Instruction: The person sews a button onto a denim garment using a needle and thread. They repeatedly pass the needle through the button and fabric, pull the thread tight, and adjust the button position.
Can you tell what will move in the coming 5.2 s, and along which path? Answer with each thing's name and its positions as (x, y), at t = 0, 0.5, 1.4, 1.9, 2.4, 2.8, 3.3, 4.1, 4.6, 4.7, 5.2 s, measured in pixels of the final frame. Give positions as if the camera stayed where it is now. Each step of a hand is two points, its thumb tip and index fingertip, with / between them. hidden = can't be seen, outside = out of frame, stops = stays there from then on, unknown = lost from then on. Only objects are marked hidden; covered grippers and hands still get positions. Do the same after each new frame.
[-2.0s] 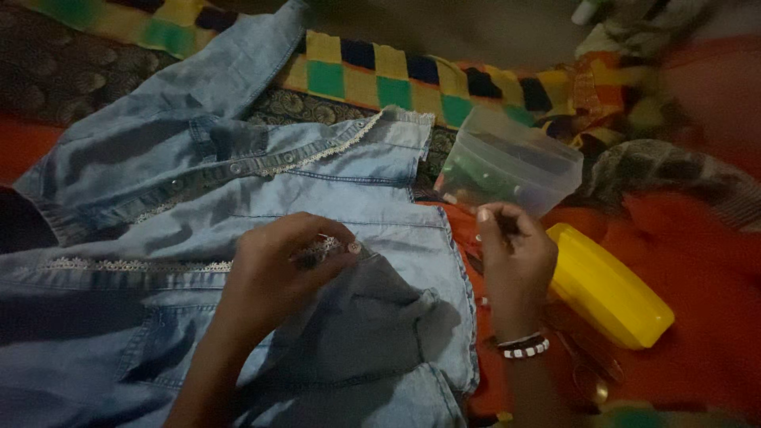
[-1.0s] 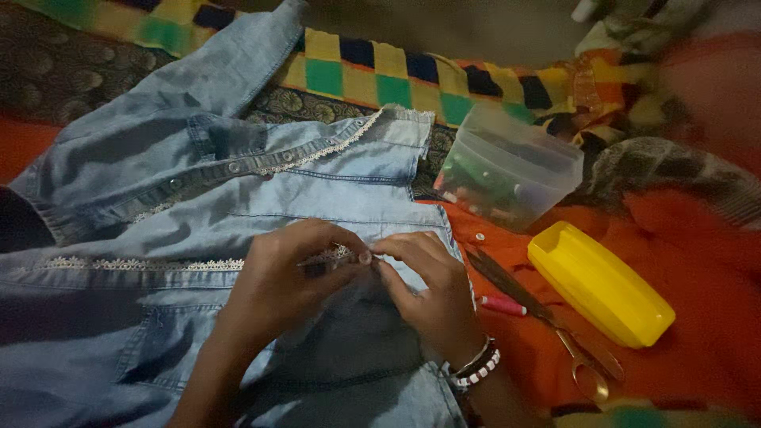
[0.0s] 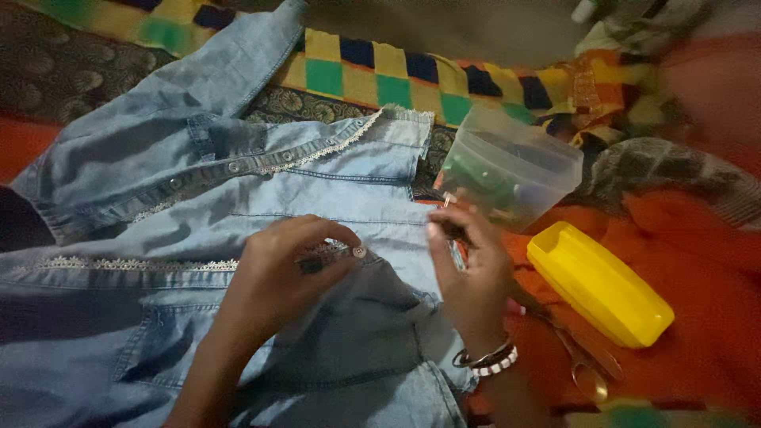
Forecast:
small white button: (359, 251) (363, 254) (363, 253) (371, 259) (358, 245) (348, 238) (352, 234) (367, 247) stops
sewing needle with thread: (444, 207) (374, 253) (407, 230) (381, 253) (435, 208) (463, 197) (489, 191) (376, 244) (423, 216) stops
left hand: (353, 263)/(352, 246) (354, 269)/(353, 249) (357, 266)/(354, 251) (360, 273)/(364, 251) (353, 261)/(350, 244) (345, 252)/(342, 233) (350, 247)/(347, 229) (362, 260)/(360, 241) stops
right hand: (431, 230)/(432, 218) (382, 262)/(380, 247) (408, 245)/(411, 226) (384, 261)/(383, 246) (432, 226)/(434, 220) (474, 203)/(472, 200) (500, 199)/(501, 193) (381, 252)/(379, 238) (416, 231)/(418, 225) (435, 223)/(436, 219) (426, 224)/(425, 214)

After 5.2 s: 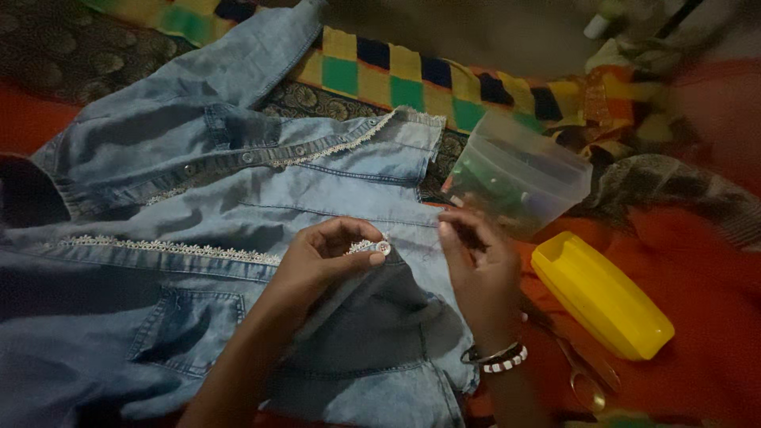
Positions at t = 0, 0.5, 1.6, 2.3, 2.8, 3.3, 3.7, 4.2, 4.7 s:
small white button: (383, 247) (384, 251) (381, 247) (380, 244) (374, 240) (366, 229) (318, 210) hidden hidden
sewing needle with thread: (444, 215) (395, 245) (402, 243) (394, 250) (414, 230) (467, 208) (572, 213) (501, 213) (484, 223)
left hand: (378, 261)/(377, 242) (378, 264)/(377, 241) (377, 261)/(378, 240) (373, 255)/(372, 235) (371, 248)/(368, 231) (361, 240)/(357, 227) (318, 212)/(312, 204) (380, 251)/(385, 238) (436, 307)/(436, 265)
right hand: (443, 228)/(443, 218) (400, 254)/(399, 241) (405, 255)/(408, 238) (396, 256)/(402, 251) (416, 241)/(414, 234) (469, 224)/(477, 198) (592, 213)/(593, 209) (501, 224)/(500, 215) (482, 236)/(476, 223)

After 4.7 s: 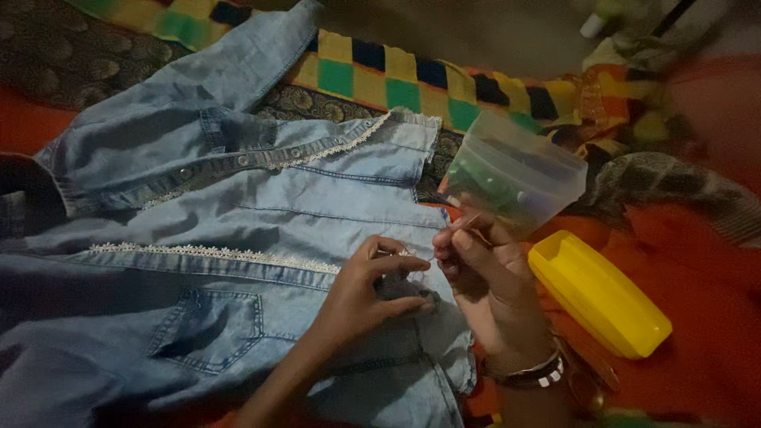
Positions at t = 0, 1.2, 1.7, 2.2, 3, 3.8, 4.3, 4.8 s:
light blue denim shirt with lace trim: (233, 225) (218, 228) (201, 227) (199, 227) (213, 226) (227, 229) stops
small white button: hidden hidden hidden hidden hidden (344, 228) (350, 239) (356, 244)
sewing needle with thread: (468, 224) (559, 207) (572, 206) (578, 204) (596, 210) (560, 208) (372, 253) (359, 260)
left hand: (425, 309)/(424, 267) (278, 209)/(286, 209) (244, 210)/(248, 206) (242, 207)/(248, 205) (290, 210)/(292, 205) (335, 232)/(350, 217) (338, 242)/(350, 217) (346, 250)/(354, 223)
right hand: (466, 237)/(461, 224) (572, 211)/(572, 205) (587, 209)/(587, 204) (592, 212)/(595, 207) (615, 215)/(614, 216) (567, 209)/(571, 203) (381, 257)/(375, 253) (368, 268)/(362, 262)

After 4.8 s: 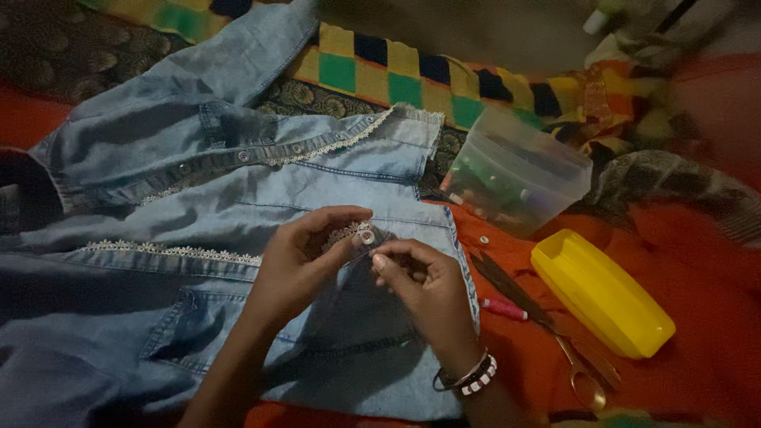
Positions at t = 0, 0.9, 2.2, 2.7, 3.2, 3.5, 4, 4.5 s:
small white button: (367, 237) (372, 240) (379, 256) (375, 244) (375, 248) (378, 254) (379, 256) (383, 257)
sewing needle with thread: (370, 253) (374, 253) (385, 258) (378, 257) (380, 261) (382, 269) (381, 270) (392, 244)
left hand: (358, 242)/(366, 216) (363, 248)/(361, 217) (372, 262)/(372, 241) (367, 253)/(362, 230) (366, 257)/(352, 227) (368, 264)/(346, 232) (370, 263)/(349, 235) (368, 268)/(351, 240)
right hand: (379, 262)/(373, 256) (380, 261)/(375, 258) (394, 267)/(384, 254) (383, 275)/(383, 249) (378, 279)/(396, 239) (374, 288)/(394, 233) (373, 287)/(399, 245) (380, 274)/(403, 247)

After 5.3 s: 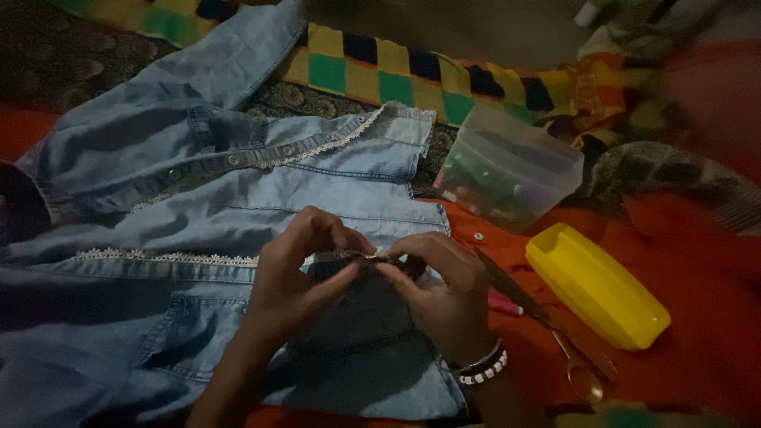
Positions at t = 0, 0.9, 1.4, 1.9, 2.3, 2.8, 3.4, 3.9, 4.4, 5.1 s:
small white button: (375, 258) (376, 257) (377, 261) (370, 242) (372, 245) (355, 231) (363, 235) stops
sewing needle with thread: (386, 251) (389, 241) (381, 271) (378, 248) (382, 250) (387, 270) (369, 262) (371, 259) (372, 257) (376, 253)
left hand: (358, 264)/(340, 247) (359, 266)/(344, 242) (365, 270)/(348, 249) (358, 251)/(342, 235) (371, 253)/(353, 240) (339, 236)/(314, 225) (352, 237)/(322, 226) (353, 238)/(325, 225) (353, 239)/(328, 227) (360, 246)/(334, 229)
right hand: (380, 267)/(393, 250) (409, 240)/(401, 239) (399, 248)/(394, 250) (381, 256)/(386, 247) (384, 261)/(386, 252) (389, 278)/(385, 264) (379, 269)/(371, 266) (379, 268)/(372, 268) (379, 266)/(374, 264) (383, 263)/(379, 264)

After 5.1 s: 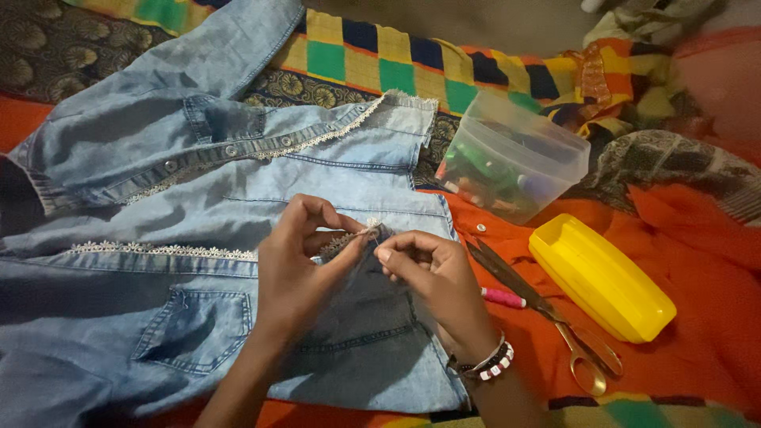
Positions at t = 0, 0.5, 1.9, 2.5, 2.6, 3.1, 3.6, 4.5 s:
small white button: (367, 231) (373, 235) (373, 244) (370, 251) (370, 251) (374, 243) (376, 248) (370, 240)
left hand: (360, 237)/(334, 220) (365, 244)/(347, 221) (364, 251)/(336, 194) (366, 259)/(351, 200) (366, 259)/(349, 202) (370, 255)/(344, 201) (367, 261)/(348, 217) (363, 250)/(340, 212)
right hand: (384, 254)/(379, 255) (387, 255)/(382, 257) (385, 262)/(381, 264) (380, 264)/(376, 263) (380, 265)/(376, 264) (383, 263)/(379, 263) (385, 261)/(380, 260) (380, 268)/(391, 227)

